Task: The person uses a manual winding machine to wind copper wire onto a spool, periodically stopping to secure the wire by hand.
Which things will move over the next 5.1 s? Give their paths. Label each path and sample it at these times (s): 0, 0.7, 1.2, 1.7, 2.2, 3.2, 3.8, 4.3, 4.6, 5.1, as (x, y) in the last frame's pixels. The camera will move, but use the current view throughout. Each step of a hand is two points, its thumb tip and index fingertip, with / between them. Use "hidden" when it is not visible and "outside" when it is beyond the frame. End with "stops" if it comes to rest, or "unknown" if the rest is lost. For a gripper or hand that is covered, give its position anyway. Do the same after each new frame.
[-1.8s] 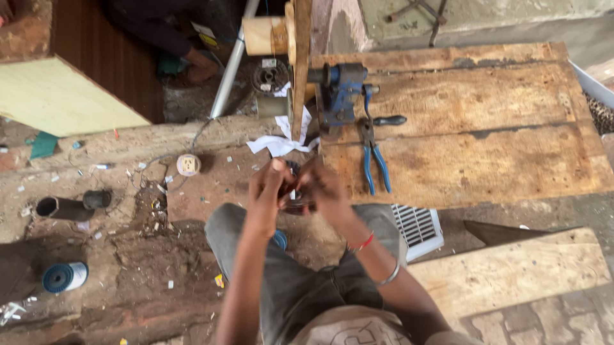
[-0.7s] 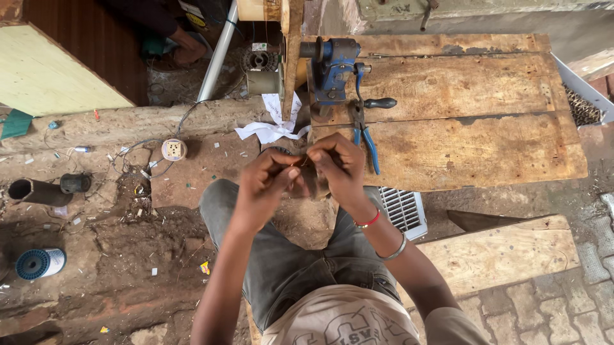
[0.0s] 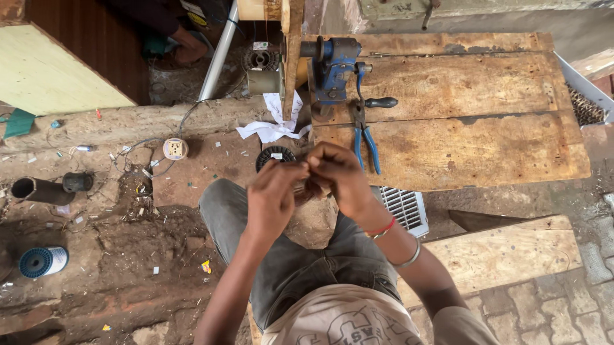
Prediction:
copper wire coil: (309, 192) (308, 201) (370, 191) (430, 100) stops
copper wire coil: hidden hidden hidden hidden hidden hidden hidden hidden (262, 30) (263, 53)
blue winder crank with black handle: (379, 103) (379, 103) (379, 103) (379, 103) (371, 106) (374, 23) (364, 75) (371, 117) (384, 55) (355, 38)
wooden winding frame with pegs: (288, 48) (288, 48) (288, 48) (288, 48) (284, 60) (280, 49) (286, 67) (274, 61) (268, 53) (278, 55)
left hand: (285, 175)/(300, 169) (297, 178)/(302, 177) (269, 160)/(269, 131) (270, 100)/(238, 71) (271, 169)/(282, 183) (281, 175)/(288, 190) (282, 176)/(289, 192) (273, 176)/(283, 193) stops
right hand: (312, 162)/(312, 167) (321, 175)/(315, 190) (430, 184)/(425, 174) (375, 129)/(381, 113) (355, 93)/(352, 103) outside (360, 87)/(365, 71) (385, 125)/(380, 116) (401, 64)/(398, 53) (364, 49)/(363, 42)

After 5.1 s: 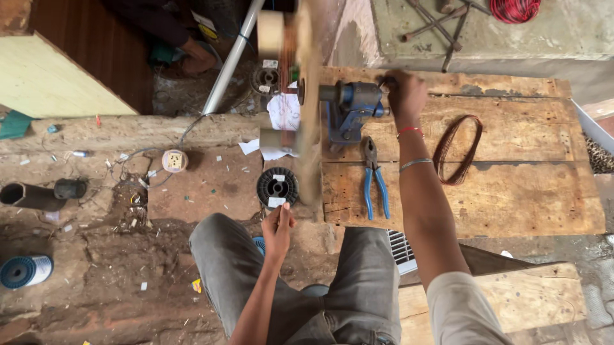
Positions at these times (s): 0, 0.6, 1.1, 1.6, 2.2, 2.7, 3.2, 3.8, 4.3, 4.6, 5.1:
copper wire coil: (286, 77) (296, 64) (293, 73) (290, 80) (285, 75) (281, 71) (285, 73) (291, 75) (291, 57) (288, 66) (283, 80)
blue winder crank with black handle: (390, 82) (410, 167) (424, 63) (387, 134) (442, 103) (394, 93) (413, 160) (406, 66) (393, 159) (428, 136) (404, 68)
wooden winding frame with pegs: (307, 93) (316, 111) (318, 91) (316, 97) (317, 98) (314, 90) (314, 100) (316, 92) (320, 87) (315, 98) (316, 89)
right hand: (391, 83)/(391, 76) (421, 163)/(409, 156) (429, 64)/(425, 50) (391, 135)/(386, 127) (436, 103)/(440, 90) (384, 92)/(384, 88) (413, 158)/(407, 145) (407, 66)/(410, 55) (399, 162)/(391, 151) (433, 129)/(428, 125) (401, 69)/(397, 61)

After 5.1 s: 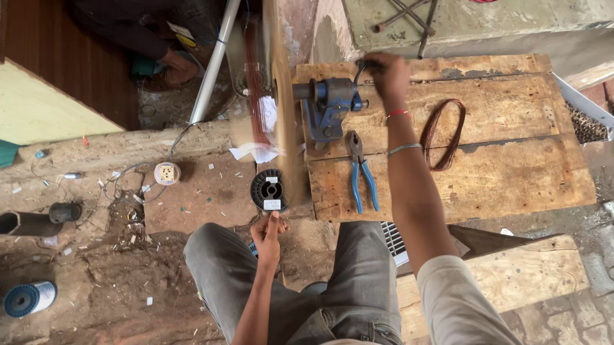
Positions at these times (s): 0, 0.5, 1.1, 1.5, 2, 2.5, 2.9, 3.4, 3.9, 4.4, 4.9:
copper wire coil: (255, 86) (257, 72) (256, 88) (249, 74) (255, 83) (263, 62) (259, 84) (258, 86) (261, 79) (262, 87) (263, 68)
blue winder crank with black handle: (370, 64) (375, 153) (388, 55) (362, 124) (401, 117) (367, 73) (368, 149) (399, 79) (366, 100) (392, 145) (381, 56)
wooden winding frame with pegs: (284, 94) (279, 82) (285, 94) (276, 85) (279, 90) (287, 83) (287, 100) (282, 92) (285, 90) (287, 97) (287, 86)
right hand: (370, 64)/(365, 57) (382, 155)/(374, 148) (387, 55)/(384, 45) (363, 126)/(359, 119) (407, 120)/(399, 110) (369, 75)/(366, 65) (375, 150)/(367, 142) (405, 79)/(395, 72) (361, 98)/(359, 90) (402, 148)/(388, 143) (379, 62)/(377, 49)

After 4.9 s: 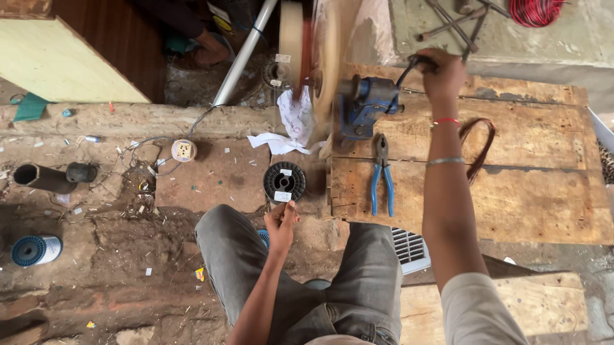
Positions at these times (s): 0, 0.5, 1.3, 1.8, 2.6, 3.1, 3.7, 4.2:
copper wire coil: (303, 58) (300, 79) (295, 67) (296, 75) (299, 61) (302, 63) (299, 62) (293, 67)
blue winder crank with black handle: (424, 61) (390, 159) (413, 66) (403, 179) (409, 87) (414, 195) (426, 66) (396, 130)
wooden winding frame with pegs: (324, 79) (319, 90) (322, 80) (319, 85) (324, 81) (324, 92) (321, 80) (320, 84)
left hand: (290, 203)/(291, 220) (292, 203)/(294, 219) (291, 203)/(291, 221) (291, 204)/(296, 220) (291, 201)/(292, 219) (292, 205)/(295, 222) (284, 198)/(293, 220) (290, 167)/(285, 189)
right hand: (421, 66)/(421, 53) (396, 151)/(390, 143) (411, 75)/(408, 65) (405, 162)/(397, 153) (401, 90)/(402, 83) (412, 167)/(400, 161) (418, 68)/(421, 46) (380, 132)/(388, 112)

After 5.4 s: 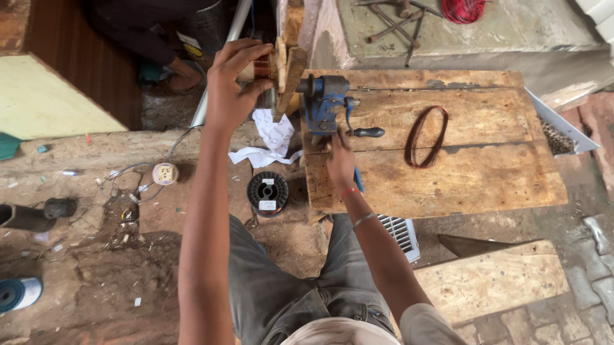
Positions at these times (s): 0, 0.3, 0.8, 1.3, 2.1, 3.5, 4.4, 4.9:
copper wire coil: (262, 67) (272, 80) (265, 88) hidden hidden hidden hidden (276, 99)
left hand: (275, 84)/(271, 46) (287, 95)/(281, 64) (276, 86)/(278, 79) (263, 70)/(259, 50) (256, 74)/(259, 74) (262, 85)/(262, 75) (262, 77)/(274, 116) (308, 166)/(309, 159)
right hand: (336, 153)/(335, 126) (346, 105)/(346, 92) (282, 15)/outside (274, 77)/(273, 71) (266, 64)/(267, 65) (275, 76)/(278, 69) (370, 147)/(364, 153) (321, 126)/(327, 128)

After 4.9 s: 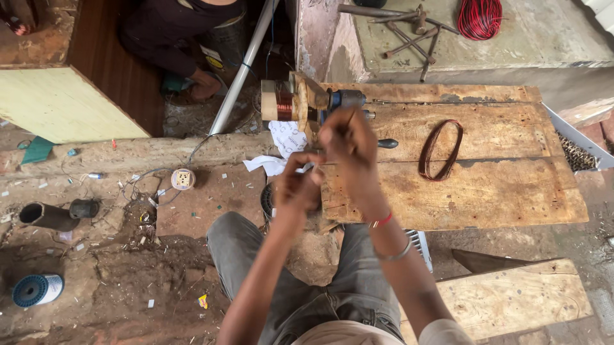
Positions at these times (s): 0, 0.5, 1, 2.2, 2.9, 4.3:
copper wire coil: (284, 105) (280, 98) (277, 100) (269, 85) (231, 131) (300, 206)
left hand: (313, 170)/(314, 164) (285, 115)/(288, 120) (286, 118)/(287, 123) (280, 14)/(271, 38) (199, 71)/(214, 98) (292, 199)/(294, 196)
right hand: (325, 131)/(330, 133) (325, 97)/(325, 98) (329, 100)/(326, 94) (276, 129)/(262, 128) (278, 152)/(267, 158) (314, 197)/(305, 194)

